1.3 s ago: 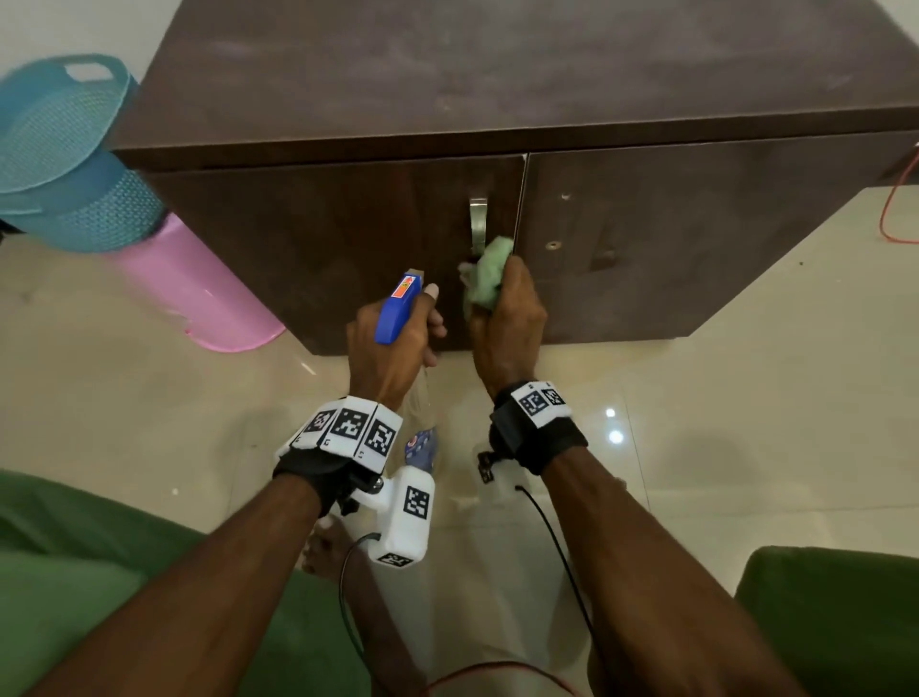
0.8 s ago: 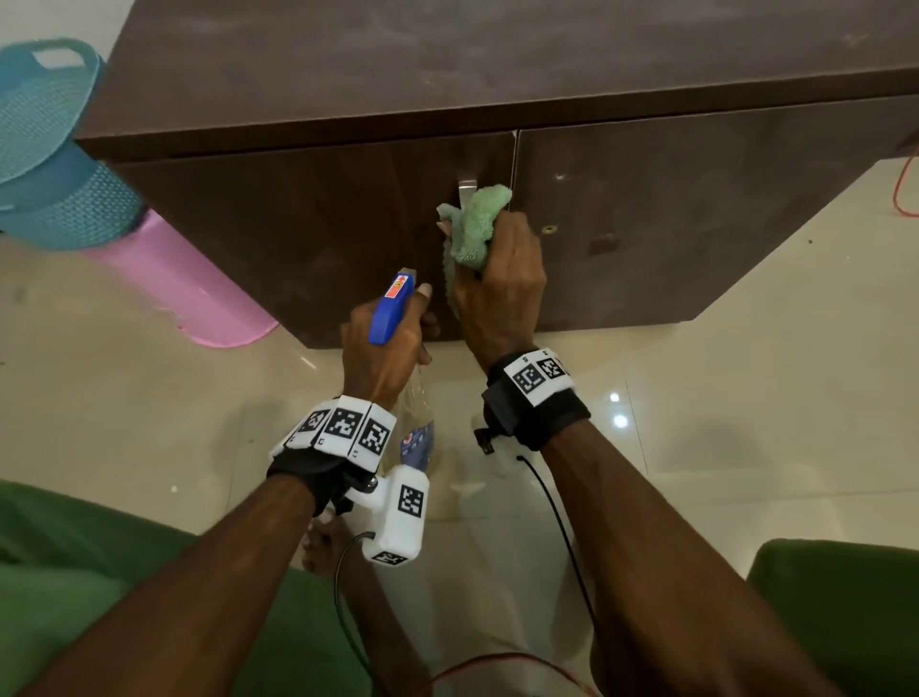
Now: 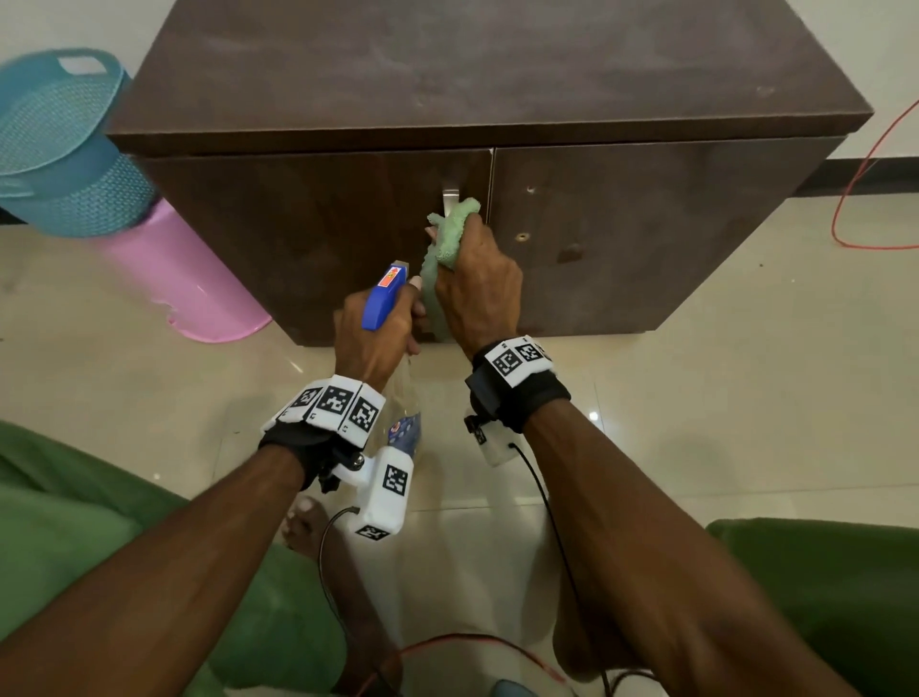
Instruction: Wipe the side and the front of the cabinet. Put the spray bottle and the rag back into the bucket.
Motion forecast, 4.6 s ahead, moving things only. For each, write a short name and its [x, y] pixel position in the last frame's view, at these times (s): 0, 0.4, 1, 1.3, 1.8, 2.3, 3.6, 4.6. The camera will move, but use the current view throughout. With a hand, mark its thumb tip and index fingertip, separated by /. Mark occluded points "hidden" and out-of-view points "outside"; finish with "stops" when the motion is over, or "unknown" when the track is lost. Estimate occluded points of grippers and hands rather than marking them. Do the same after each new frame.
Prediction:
clear spray bottle with blue nozzle: [398, 368] [399, 373] [388, 373] [340, 374] outside outside outside outside
light green rag: [448, 244] [443, 279] [453, 308] [375, 273] [77, 223] outside [5, 76] [1, 108]
left hand: [413, 279]/[421, 309] [414, 281]/[421, 310] [405, 281]/[413, 313] [344, 259]/[352, 280] outside outside outside outside
right hand: [435, 243]/[458, 227] [436, 235]/[448, 241] [455, 312]/[462, 292] [360, 258]/[377, 251] outside/[23, 145] outside outside [48, 49]/[75, 60]

